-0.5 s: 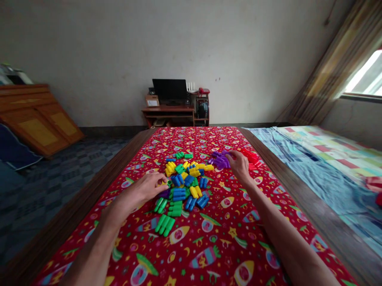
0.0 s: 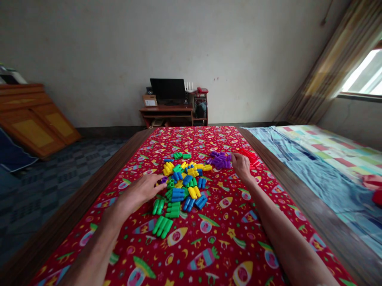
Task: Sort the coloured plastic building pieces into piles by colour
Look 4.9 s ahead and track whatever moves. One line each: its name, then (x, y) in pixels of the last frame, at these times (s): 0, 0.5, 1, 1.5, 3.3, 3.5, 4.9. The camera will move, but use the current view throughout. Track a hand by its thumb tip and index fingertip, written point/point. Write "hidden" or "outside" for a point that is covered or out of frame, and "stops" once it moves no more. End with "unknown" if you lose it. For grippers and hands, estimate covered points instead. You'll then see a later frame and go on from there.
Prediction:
purple building piece: (164, 180) (199, 168) hidden hidden hidden hidden hidden
heap of mixed building pieces: (181, 188) (181, 188) (181, 188) (181, 188) (181, 188) (181, 188) (176, 199)
yellow building piece: (207, 168) (207, 168) (207, 168) (207, 168) (207, 168) (207, 168) (198, 177)
left hand: (166, 184)/(167, 182) (190, 179)/(190, 178) (164, 177)/(166, 174) (164, 179)/(166, 176) (197, 157)/(199, 155) (178, 152)/(182, 150) (163, 171)/(164, 167)
right hand: (231, 155)/(229, 161) (199, 172)/(193, 166) (229, 158)/(227, 162) (233, 165)/(227, 163) (216, 156)/(214, 155) (226, 155)/(225, 156) (202, 174)/(196, 169)

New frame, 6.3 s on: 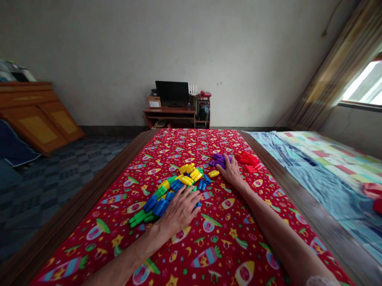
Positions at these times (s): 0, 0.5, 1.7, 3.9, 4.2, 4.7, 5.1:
blue building piece: (204, 182) (204, 182) (202, 184) (233, 176) stops
right hand: (217, 167)/(225, 155) (213, 162)/(219, 152) (202, 187)/(203, 185) (262, 176)/(261, 178) (257, 167)/(257, 167) (254, 167)/(252, 169) (264, 170)/(259, 171)

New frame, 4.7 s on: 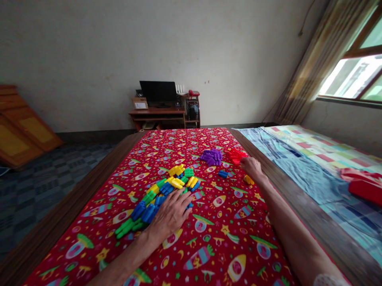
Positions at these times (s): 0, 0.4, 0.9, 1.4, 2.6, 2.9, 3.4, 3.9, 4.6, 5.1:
yellow building piece: (192, 182) (192, 182) (192, 182) (201, 181) (253, 181) (253, 181) hidden hidden hidden hidden
yellow building piece: (177, 170) (177, 170) (177, 170) (177, 170) (179, 169) (185, 172) (236, 165) (250, 174) hidden hidden
yellow building piece: (176, 183) (176, 183) (176, 183) (176, 183) (176, 183) (176, 183) (190, 177) (198, 181) (243, 171) (245, 177)
left hand: (190, 207)/(194, 199) (190, 207)/(194, 199) (190, 207)/(194, 199) (190, 207)/(194, 199) (176, 174)/(179, 165) (184, 177)/(186, 173) (192, 179)/(193, 180) (196, 182)/(199, 179) (172, 165)/(174, 166) (166, 164)/(167, 164)
right hand: (243, 162)/(241, 164) (252, 165)/(249, 166) (233, 161)/(231, 165) (200, 184)/(194, 180) (243, 168)/(244, 171) (213, 174)/(208, 168) (238, 166)/(237, 168) (249, 165)/(253, 167) (244, 172)/(242, 170) (262, 171)/(261, 172)

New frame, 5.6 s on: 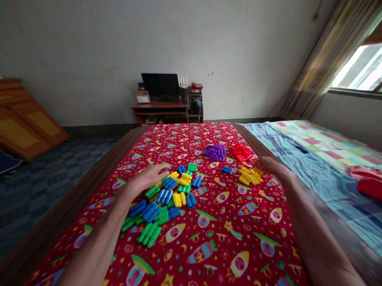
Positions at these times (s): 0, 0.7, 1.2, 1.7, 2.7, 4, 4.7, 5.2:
yellow building piece: (185, 180) (188, 181) (214, 163) (255, 172) hidden hidden hidden hidden
yellow building piece: (174, 176) (179, 173) (182, 171) (187, 177) (254, 169) hidden hidden hidden
yellow building piece: hidden hidden hidden hidden hidden (193, 191) (247, 167) (251, 170)
yellow building piece: hidden hidden hidden hidden hidden hidden (178, 188) (196, 187)
green building piece: hidden hidden (176, 180) (177, 184) (177, 182) (166, 176) stops
left hand: (168, 171)/(170, 169) (179, 180)/(181, 176) (184, 169)/(184, 163) (192, 173)/(190, 168) (185, 170)/(186, 170) (195, 187)/(191, 181) (177, 189)/(178, 187) (196, 188)/(192, 188)

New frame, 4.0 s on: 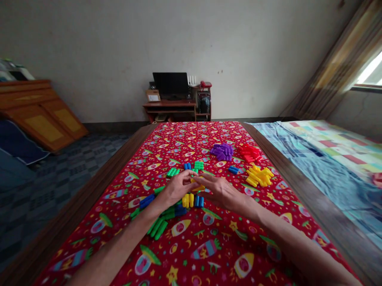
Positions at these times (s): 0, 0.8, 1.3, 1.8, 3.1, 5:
yellow building piece: (199, 188) (255, 167) (259, 171) hidden hidden hidden
yellow building piece: hidden (185, 185) (202, 184) (263, 171) hidden hidden
yellow building piece: (188, 200) (188, 200) (188, 200) (190, 201) (223, 166) hidden
left hand: (201, 185)/(197, 178) (183, 185)/(185, 183) (202, 186)/(199, 186) (189, 203)/(195, 193) (174, 190)/(176, 189) (209, 192)/(201, 198)
right hand: (199, 194)/(193, 184) (257, 168)/(256, 164) (209, 182)/(205, 181) (265, 164)/(267, 167) (225, 172)/(226, 173) (214, 182)/(215, 186)

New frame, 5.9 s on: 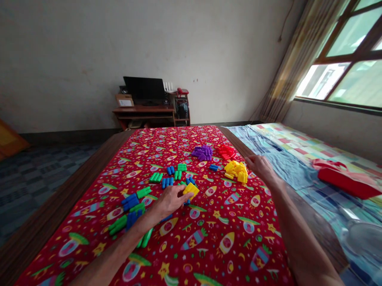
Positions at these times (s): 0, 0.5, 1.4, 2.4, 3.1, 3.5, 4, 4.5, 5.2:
yellow building piece: (191, 191) (214, 175) hidden hidden hidden hidden hidden hidden hidden
blue building piece: (171, 171) (171, 171) (171, 171) (171, 171) (199, 172) (200, 170) (200, 170) hidden hidden
blue building piece: (190, 181) (190, 181) (190, 181) (190, 181) (190, 181) (188, 184) (190, 185) (200, 173) hidden
blue building piece: (168, 183) (168, 183) (168, 183) (168, 183) (168, 183) (168, 183) (168, 183) (168, 183) (187, 164)
left hand: (193, 193)/(184, 200) (192, 189)/(191, 188) (148, 175)/(151, 171) (146, 176)/(151, 176) stops
right hand: (244, 159)/(246, 168) (217, 176)/(218, 180) (198, 175)/(196, 166) (180, 171)/(176, 172) (196, 173)/(196, 174) (191, 183)/(185, 186) (192, 187)/(186, 185) (204, 175)/(200, 177) (188, 169)/(186, 166)

